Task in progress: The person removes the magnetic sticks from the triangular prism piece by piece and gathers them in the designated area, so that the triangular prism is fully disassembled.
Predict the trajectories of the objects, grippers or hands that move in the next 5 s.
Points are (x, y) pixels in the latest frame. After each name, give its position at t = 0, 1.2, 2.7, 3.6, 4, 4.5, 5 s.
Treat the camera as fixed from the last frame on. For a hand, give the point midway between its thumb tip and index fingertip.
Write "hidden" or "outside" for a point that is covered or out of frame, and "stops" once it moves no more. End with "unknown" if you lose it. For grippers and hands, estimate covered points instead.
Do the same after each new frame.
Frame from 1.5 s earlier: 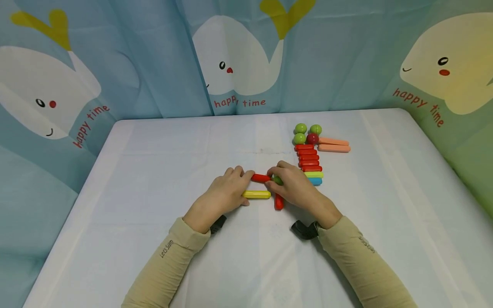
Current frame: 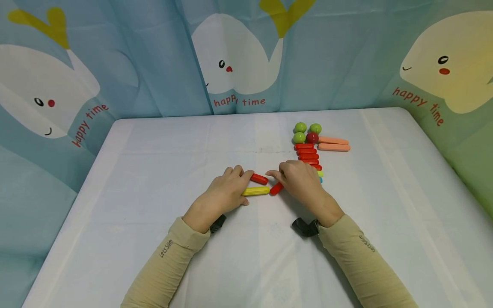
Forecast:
green magnetic ball: hidden (287, 163) (286, 131) stops
left hand: (260, 189) (260, 190) (259, 189) (248, 195) stops
right hand: (286, 178) (294, 163) (294, 131) (294, 135) (294, 140) (290, 166) (286, 187)

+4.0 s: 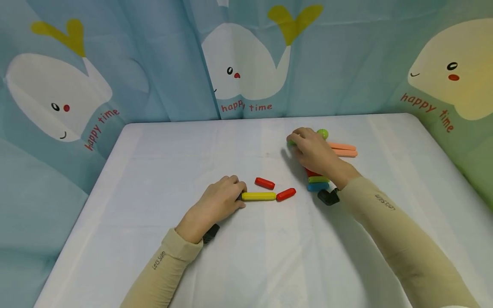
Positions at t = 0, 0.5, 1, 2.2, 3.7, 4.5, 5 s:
short red magnetic stick: (286, 194) (286, 194) (286, 194) (285, 198) (315, 192) (317, 193) (320, 193)
right hand: (300, 146) (297, 172) (293, 193) (290, 201) (322, 193) (299, 186) (273, 183)

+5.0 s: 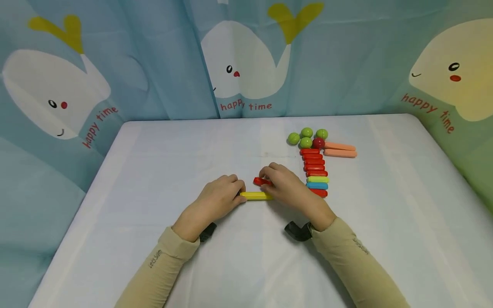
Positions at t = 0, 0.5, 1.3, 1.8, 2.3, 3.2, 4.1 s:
short red magnetic stick: (262, 181) (265, 183) (274, 178) (287, 183) (307, 195) (311, 200) (315, 201)
right hand: (271, 183) (272, 184) (278, 181) (293, 187) (314, 199) (318, 198) (275, 202)

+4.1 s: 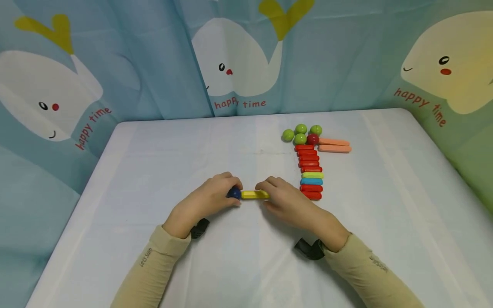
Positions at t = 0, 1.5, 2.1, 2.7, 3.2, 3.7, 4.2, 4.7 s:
long yellow magnetic stick: (256, 194) (295, 181) (310, 173) (326, 160) (329, 155) (326, 157) (339, 160) (339, 160)
dark blue magnetic ball: (234, 193) (243, 198) (244, 198) (244, 198) (244, 198) (246, 198) (262, 182) (271, 149)
left hand: (250, 198) (259, 202) (260, 202) (260, 201) (260, 201) (262, 201) (276, 184) (287, 149)
right hand: (270, 198) (306, 186) (321, 176) (335, 163) (339, 158) (333, 159) (310, 168) (312, 172)

